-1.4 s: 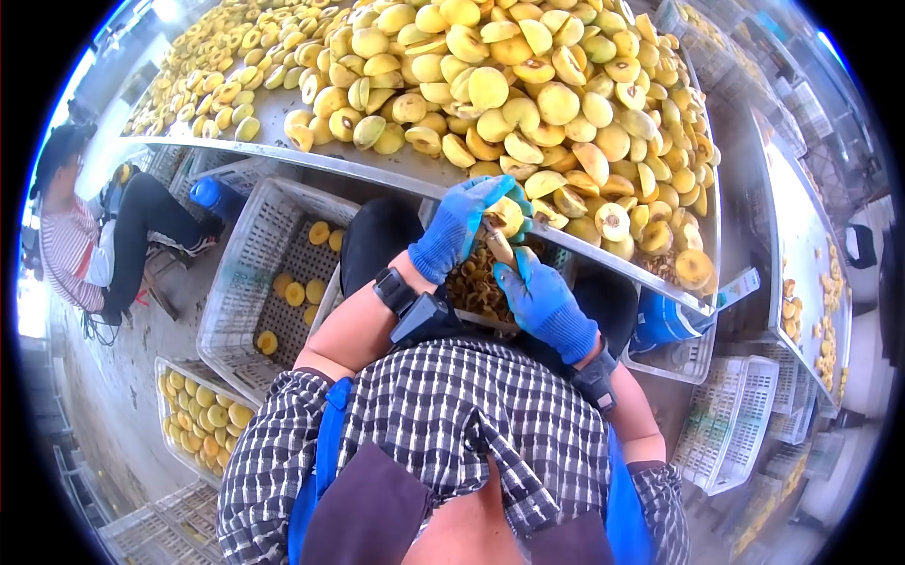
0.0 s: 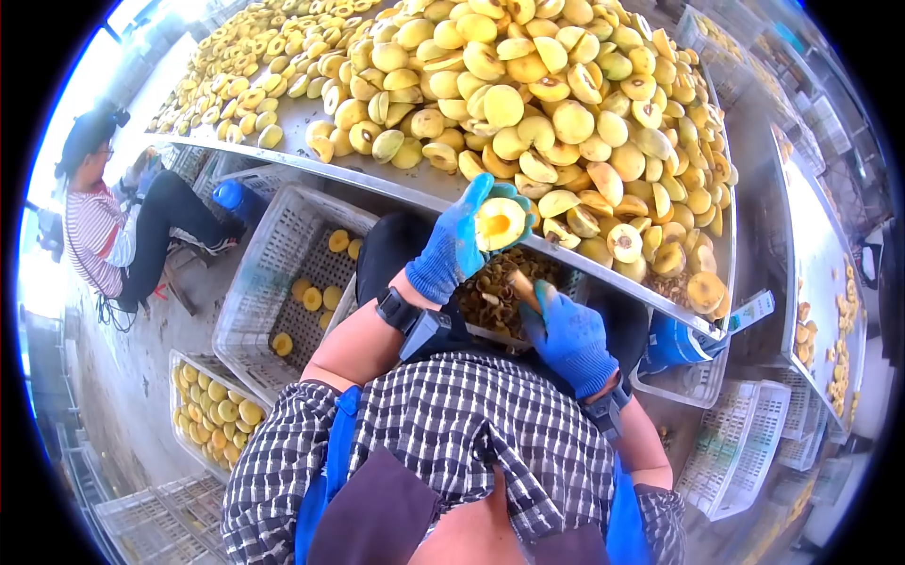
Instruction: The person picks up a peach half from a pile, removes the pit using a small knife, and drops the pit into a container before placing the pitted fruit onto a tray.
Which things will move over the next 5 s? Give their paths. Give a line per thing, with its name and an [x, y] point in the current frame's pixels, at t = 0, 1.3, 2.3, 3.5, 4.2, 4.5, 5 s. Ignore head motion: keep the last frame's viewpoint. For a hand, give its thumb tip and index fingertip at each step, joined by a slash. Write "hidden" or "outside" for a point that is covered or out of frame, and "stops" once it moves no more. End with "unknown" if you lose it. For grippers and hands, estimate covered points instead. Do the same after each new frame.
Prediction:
small wooden-handled pitting knife: [523, 288] [553, 255] [514, 244] [542, 301] [553, 296] [540, 246] [528, 230]
yellow peach half: [440, 155] [379, 141] [510, 210] hidden hidden hidden hidden
yellow peach half: [387, 144] [387, 144] [387, 144] [387, 144] [395, 138] [467, 185] [513, 202]
peach pit with yellow flesh: hidden hidden [504, 217] [532, 278] [541, 276] hidden hidden
left hand: [476, 181]/[509, 191] [374, 136]/[373, 117] [500, 185]/[519, 187] [412, 192]/[415, 190] [381, 121]/[409, 114] [436, 152]/[478, 151] [520, 203]/[516, 172]
right hand: [525, 313]/[539, 286] [543, 285]/[546, 273] [503, 276]/[525, 247] [538, 322]/[529, 312] [555, 311]/[558, 270] [538, 272]/[551, 236] [524, 262]/[544, 236]

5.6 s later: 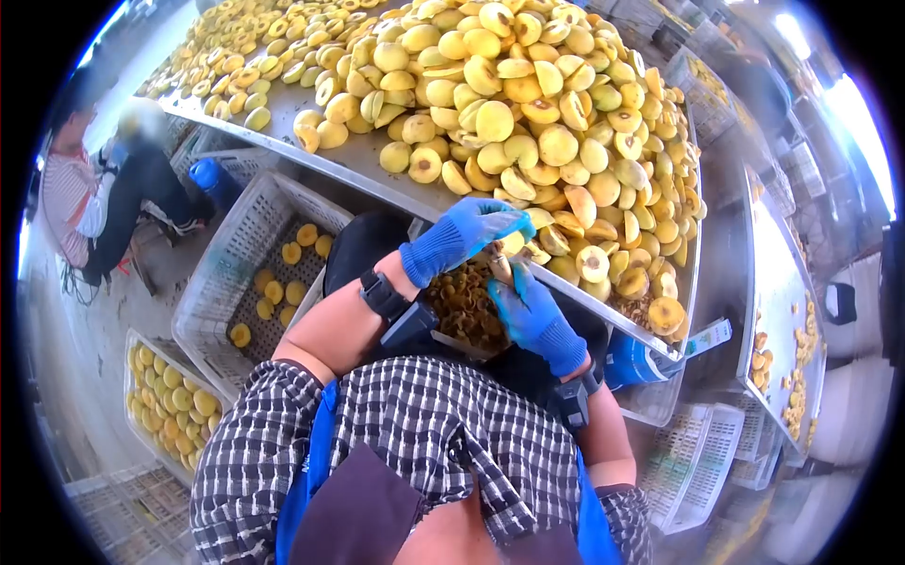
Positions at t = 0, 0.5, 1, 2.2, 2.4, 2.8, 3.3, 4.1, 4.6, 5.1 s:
small wooden-handled pitting knife: [499, 266] [488, 277] [458, 264] [529, 280] [531, 220] [521, 234] [512, 260] [503, 250] [511, 267] [518, 320]
yellow peach half: [509, 242] [503, 254] [479, 232] hidden hidden hidden hidden hidden hidden hidden
yellow peach half: [426, 165] [426, 165] [426, 165] [441, 151] [482, 180] [500, 208] [500, 237] [505, 223] [519, 242] hidden
left hand: [519, 215]/[527, 227] [513, 229]/[511, 238] [473, 191]/[490, 209] [455, 152]/[452, 138] [478, 154]/[496, 147] [480, 155]/[522, 178] [510, 189]/[529, 222] [506, 193]/[524, 210] [528, 210]/[538, 227] [341, 181]/[326, 168]
right hand: [505, 273]/[501, 272] [487, 292]/[478, 297] [460, 275]/[447, 282] [521, 300]/[521, 277] [523, 249]/[539, 222] [514, 259]/[539, 244] [506, 293]/[525, 257] [495, 293]/[493, 267] [525, 274]/[506, 291] [518, 339]/[519, 304]

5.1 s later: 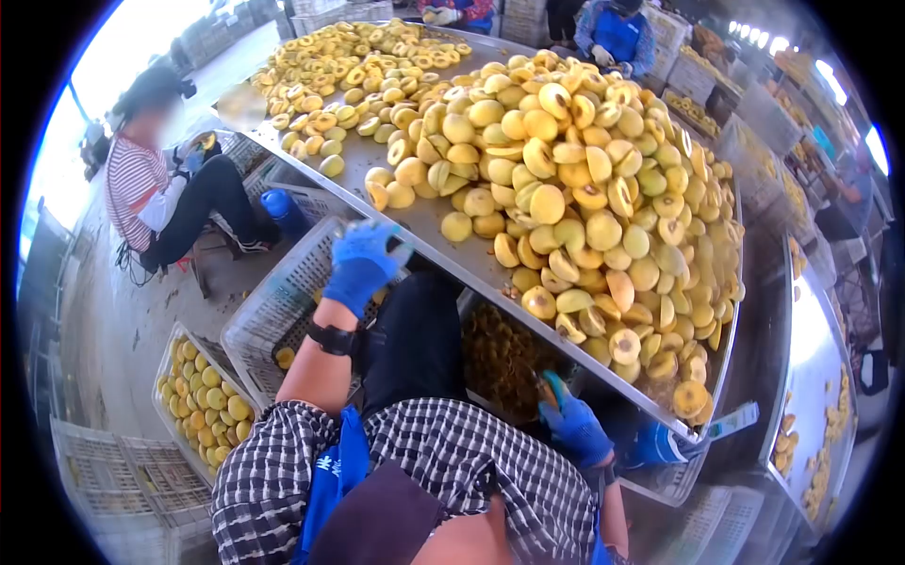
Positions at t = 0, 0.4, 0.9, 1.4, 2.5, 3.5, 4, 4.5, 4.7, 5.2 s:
small wooden-handled pitting knife: [547, 391] [540, 387] [558, 312] [536, 305] [550, 353] [544, 379] [537, 301] [536, 319] [541, 316] [540, 330]
yellow peach half: [506, 250] [508, 245] [511, 246] [521, 282] [555, 308] hidden hidden hidden hidden hidden
yellow peach half: [455, 226] [455, 226] [455, 226] [455, 226] [455, 226] [457, 218] [523, 282] [531, 296] [535, 295] [538, 301]
reddish-brown peach pit: hidden hidden hidden [523, 283] [547, 333] hidden hidden hidden hidden hidden
left hand: [404, 246]/[393, 232] [519, 252]/[504, 235] [509, 239]/[523, 226] [520, 268]/[535, 257] [563, 281]/[576, 295] [468, 213]/[466, 195] [515, 249]/[544, 256] [542, 268]/[555, 283] [537, 267]/[559, 278] [537, 271]/[551, 281]
right hand: [544, 409]/[550, 377] [538, 403]/[545, 371] [545, 342]/[549, 325] [532, 322]/[551, 312] [560, 363]/[536, 379] [540, 398]/[547, 381] [525, 321]/[544, 310] [530, 343]/[546, 324] [536, 342]/[535, 334] [541, 337]/[519, 347]

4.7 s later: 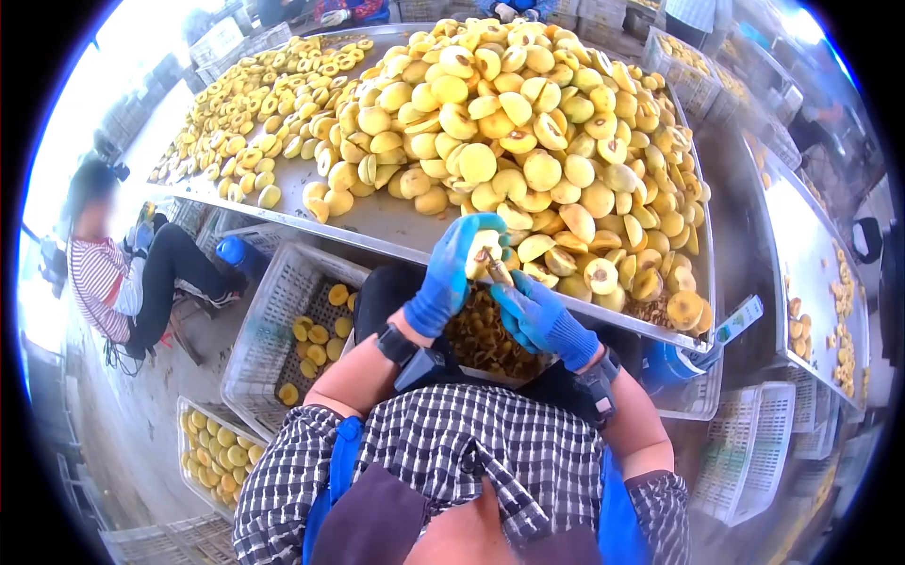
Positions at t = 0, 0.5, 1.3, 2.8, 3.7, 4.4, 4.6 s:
small wooden-handled pitting knife: [498, 271] [500, 285] [533, 346] [511, 279] [517, 276] [514, 282] [517, 303]
left hand: [474, 224]/[502, 229] [479, 229]/[498, 234] [450, 233]/[443, 222] [476, 224]/[507, 241] [518, 251]/[521, 233] [503, 259]/[510, 233] [509, 265]/[514, 237]
right hand: [500, 298]/[498, 291] [502, 292]/[485, 309] [535, 364]/[533, 330] [515, 306]/[524, 277] [510, 300]/[517, 289] [520, 294]/[506, 307] [523, 296]/[507, 317]

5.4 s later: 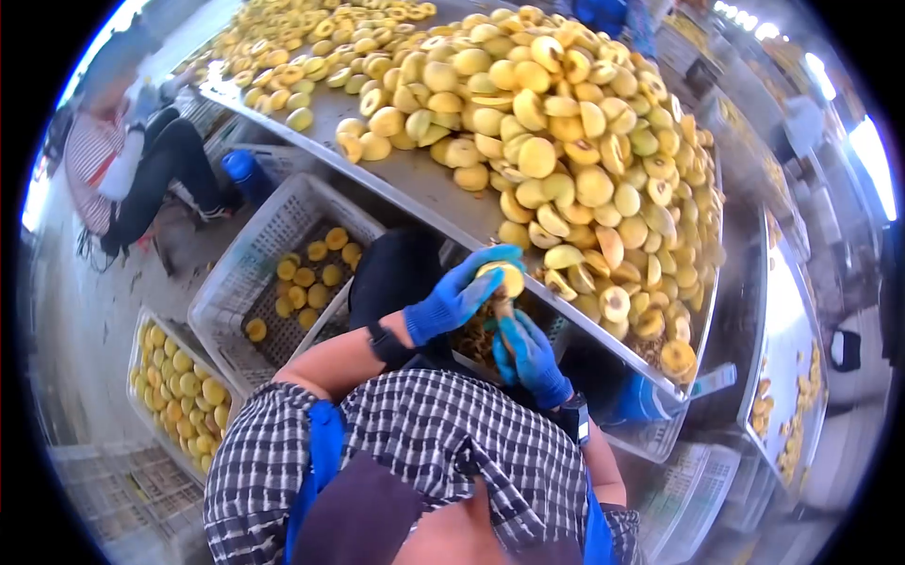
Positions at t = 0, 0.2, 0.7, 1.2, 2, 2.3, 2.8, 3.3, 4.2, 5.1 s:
small wooden-handled pitting knife: [503, 308] [489, 322] [521, 351] [518, 353] [579, 295] [561, 284] [552, 289] [538, 304] [531, 350] [533, 260]
yellow peach half: [501, 280] [486, 295] hidden hidden hidden hidden hidden hidden hidden hidden
yellow peach half: hidden hidden hidden [492, 193] [536, 242] [539, 256] [542, 263] [550, 276] hidden hidden
left hand: [496, 276]/[513, 253] [484, 292]/[502, 270] [413, 199]/[405, 176] [517, 206]/[500, 180] [544, 255]/[549, 226] [541, 258]/[549, 228] [538, 231]/[554, 223] [556, 249]/[562, 270] [434, 173]/[424, 138] [517, 211]/[533, 202]
right hand: [505, 320]/[493, 324] [495, 334]/[481, 342] [522, 371]/[530, 345] [520, 374]/[525, 353] [565, 314]/[576, 299] [551, 303]/[570, 286] [542, 310]/[558, 299] [538, 316]/[523, 303] [529, 369]/[533, 330] [526, 279]/[545, 264]

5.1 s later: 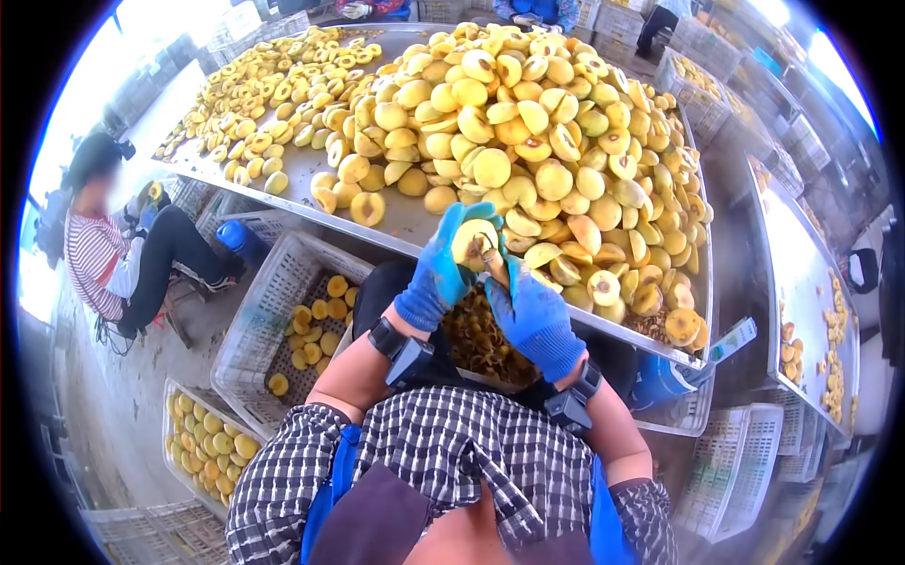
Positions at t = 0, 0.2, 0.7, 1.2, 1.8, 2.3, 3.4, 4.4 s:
small wooden-handled pitting knife: [495, 264] [496, 277] [496, 298] [501, 305] [543, 352] [520, 346] [500, 266] [517, 274]
yellow peach half: [475, 244] [484, 253] [495, 273] [506, 283] [423, 284] hidden hidden hidden
yellow peach half: [368, 208] [368, 208] [368, 208] [368, 208] [368, 208] [368, 207] [488, 243] [494, 254]
left hand: [466, 222]/[485, 211] [486, 240]/[500, 227] [508, 243]/[516, 263] [523, 251]/[525, 279] [441, 284]/[440, 277] [370, 203]/[360, 196] [497, 236]/[500, 221] [508, 257]/[509, 228]
right hand: [491, 284]/[508, 266] [488, 302]/[506, 284] [497, 313]/[484, 313] [501, 317]/[496, 310] [538, 370]/[545, 359] [525, 366]/[520, 356] [494, 287]/[512, 273] [513, 301]/[532, 290]

